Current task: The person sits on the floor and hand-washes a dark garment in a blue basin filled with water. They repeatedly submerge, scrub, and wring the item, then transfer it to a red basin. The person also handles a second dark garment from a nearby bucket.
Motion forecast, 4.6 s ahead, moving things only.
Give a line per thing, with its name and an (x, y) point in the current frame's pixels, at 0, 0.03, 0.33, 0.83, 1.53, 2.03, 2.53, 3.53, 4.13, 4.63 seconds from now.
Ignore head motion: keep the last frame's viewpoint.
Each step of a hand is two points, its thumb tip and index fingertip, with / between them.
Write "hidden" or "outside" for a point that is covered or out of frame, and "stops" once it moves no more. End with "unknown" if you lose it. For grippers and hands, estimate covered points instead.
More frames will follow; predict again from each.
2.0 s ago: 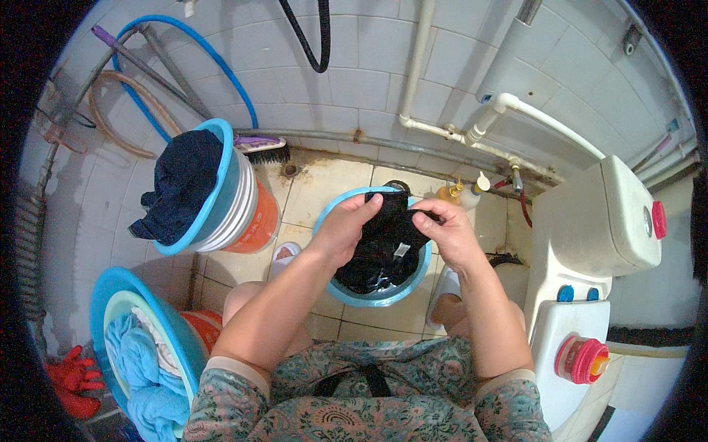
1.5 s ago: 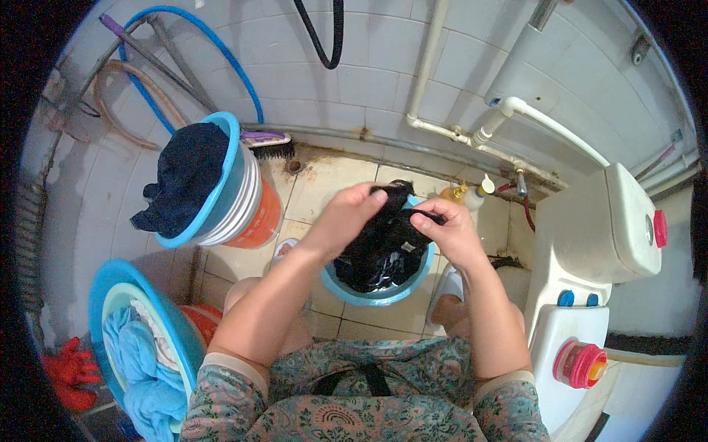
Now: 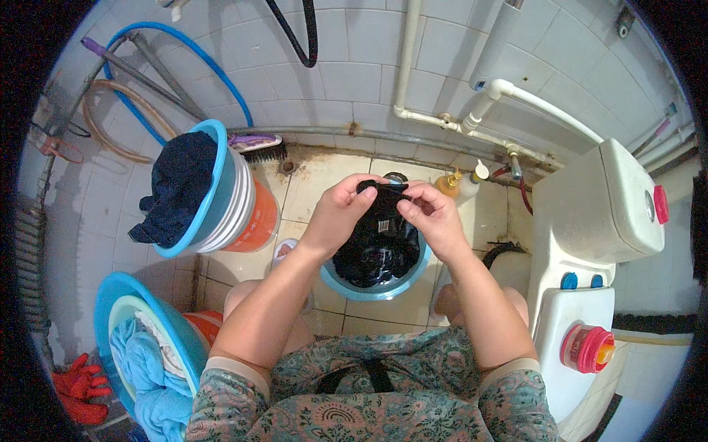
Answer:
black bra-like garment with white label: (383, 223) (383, 223) (390, 224) (384, 224) (371, 215) (352, 202) (380, 195) (352, 217) (367, 211) (393, 224)
left hand: (375, 190)/(385, 182) (375, 191)/(385, 182) (381, 200)/(384, 193) (379, 200)/(376, 187) (367, 176)/(379, 172) (323, 161)/(338, 154) (327, 160)/(345, 151) (308, 152)/(347, 155) (368, 184)/(379, 198) (392, 200)/(398, 205)
right hand: (401, 205)/(402, 198) (401, 205)/(401, 199) (406, 201)/(407, 197) (402, 203)/(405, 196) (386, 237)/(381, 206) (392, 234)/(388, 203) (418, 193)/(433, 182) (357, 258)/(353, 236) (357, 257)/(366, 247) (398, 188)/(404, 193)

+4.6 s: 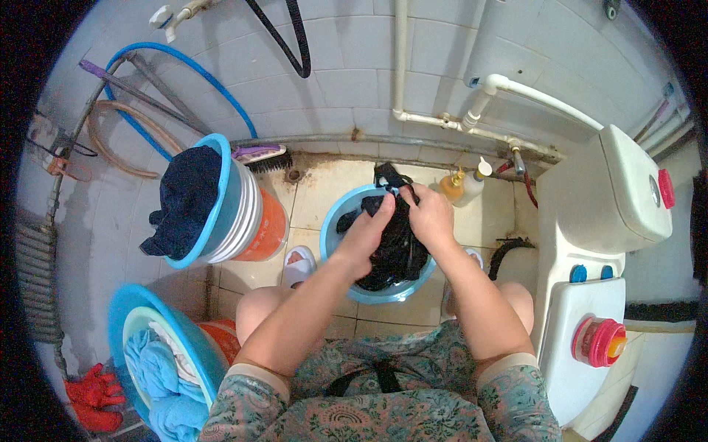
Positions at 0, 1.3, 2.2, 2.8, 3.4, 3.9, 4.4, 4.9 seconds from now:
black bra-like garment with white label: (396, 227) (383, 219) (358, 216) (372, 240) (381, 227) (375, 226) (393, 210) (377, 207)
left hand: (394, 203)/(401, 208) (372, 192)/(389, 198) (362, 229)/(356, 225) (375, 275)/(372, 266) (375, 231)/(376, 235) (365, 193)/(383, 190) (390, 243)/(377, 201) (390, 237)/(387, 213)
right hand: (399, 191)/(406, 195) (388, 201)/(396, 197) (407, 196)/(413, 189) (423, 227)/(418, 221) (411, 223)/(407, 221) (384, 261)/(390, 226) (420, 207)/(401, 196) (395, 212)/(388, 205)

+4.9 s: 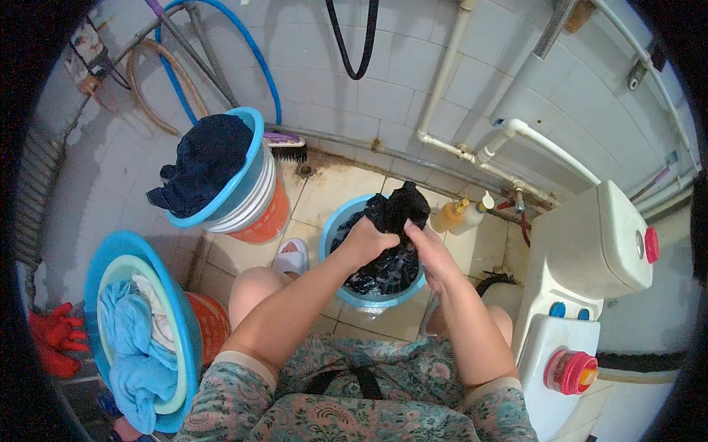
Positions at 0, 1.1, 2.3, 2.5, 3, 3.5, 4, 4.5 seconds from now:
black bra-like garment with white label: (396, 211) (423, 210) (400, 218) (403, 222) (402, 245) (392, 229) (400, 214) (396, 217)
left hand: (401, 241)/(402, 220) (397, 205)/(411, 210) (381, 194)/(389, 191) (388, 204)/(388, 197) (408, 246)/(406, 234) (385, 207)/(390, 203) (372, 181)/(390, 189) (375, 190)/(390, 195)
right hand: (414, 217)/(405, 212) (435, 183)/(440, 183) (403, 215)/(414, 204) (418, 197)/(411, 199) (396, 222)/(389, 223) (416, 203)/(390, 207) (426, 204)/(413, 200) (419, 199)/(406, 199)

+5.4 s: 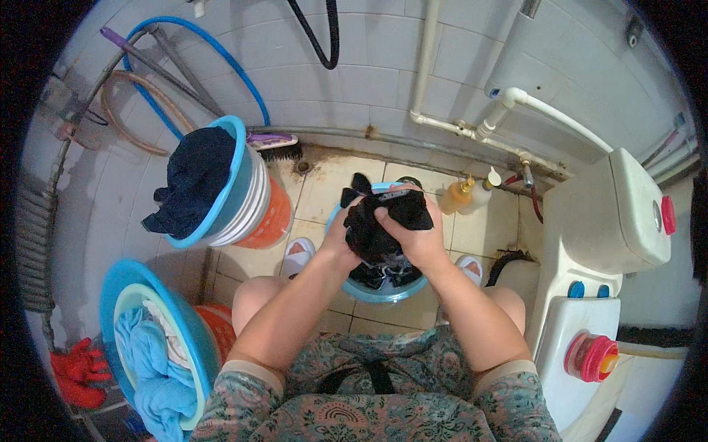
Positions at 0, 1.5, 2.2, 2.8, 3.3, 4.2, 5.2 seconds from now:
black bra-like garment with white label: (378, 220) (388, 206) (399, 226) (386, 207) (393, 227) (394, 227) (411, 272)
left hand: (366, 193)/(388, 192) (354, 177)/(365, 174) (387, 221)/(388, 200) (361, 187)/(362, 185) (363, 206)/(352, 179) (361, 218)/(358, 195) (356, 230)/(353, 212)
right hand: (380, 212)/(391, 198) (424, 184)/(413, 186) (418, 208)/(413, 179) (419, 195)/(418, 186) (407, 233)/(414, 216) (400, 240)/(391, 235) (408, 271)/(407, 269)

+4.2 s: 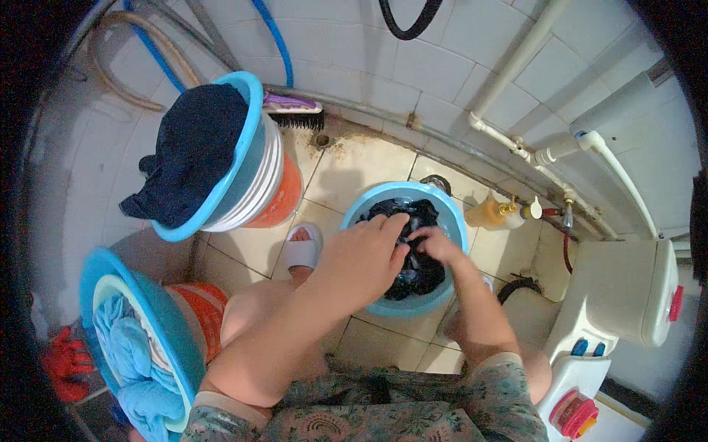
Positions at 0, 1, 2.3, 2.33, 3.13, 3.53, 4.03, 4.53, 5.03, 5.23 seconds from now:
black bra-like garment with white label: (416, 234) (417, 276) (446, 228) (440, 232) (442, 260) (474, 252) (469, 231) (478, 268) (475, 245) (468, 243)
left hand: (403, 251)/(402, 218) (391, 261)/(389, 235) (413, 218)/(424, 195) (407, 219)/(425, 194) (450, 232)/(465, 189) (457, 233)/(466, 199) (462, 285)/(460, 252) (461, 316)/(464, 306) (460, 291)/(441, 213) (451, 290)/(445, 218)
right hand: (420, 250)/(411, 242) (415, 275)/(414, 271) (488, 269)/(500, 227) (483, 267)/(499, 223) (430, 285)/(435, 241) (484, 244)/(477, 220) (462, 239)/(459, 219) (531, 264)/(493, 221) (485, 237)/(484, 221) (477, 237)/(484, 216)

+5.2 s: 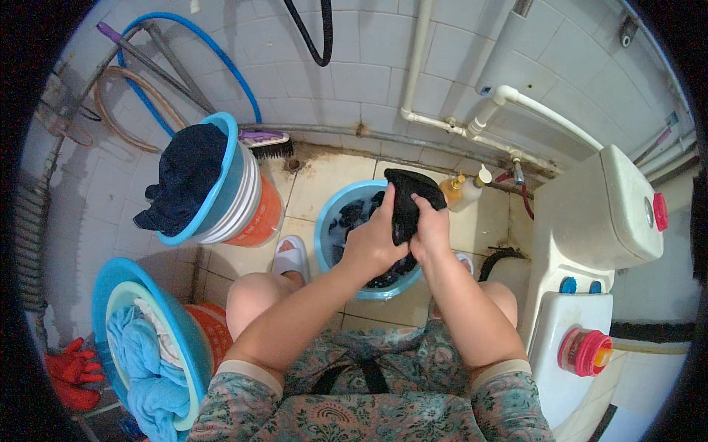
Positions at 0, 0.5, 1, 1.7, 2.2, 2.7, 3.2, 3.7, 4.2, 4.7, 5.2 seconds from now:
black bra-like garment with white label: (409, 201) (377, 245) (387, 244) (395, 228) (379, 207) (370, 283) (393, 246) (389, 227) (174, 232) (150, 333) (150, 333)
left hand: (406, 244)/(384, 186) (380, 250)/(389, 249) (388, 271)/(380, 237) (381, 243)/(402, 212) (376, 225)/(377, 224) (380, 294)/(382, 289) (385, 267)/(385, 231) (378, 243)/(379, 212) (170, 256)/(142, 226) (178, 311)/(163, 294) (362, 265)/(361, 257)
right hand: (413, 193)/(420, 179) (408, 245)/(394, 207) (412, 244)/(393, 220) (401, 253)/(396, 232) (411, 235)/(401, 193) (393, 269)/(373, 259) (402, 240)/(397, 213) (397, 230)/(396, 199) (373, 225)/(368, 208) (316, 253)/(309, 244) (393, 218)/(387, 212)

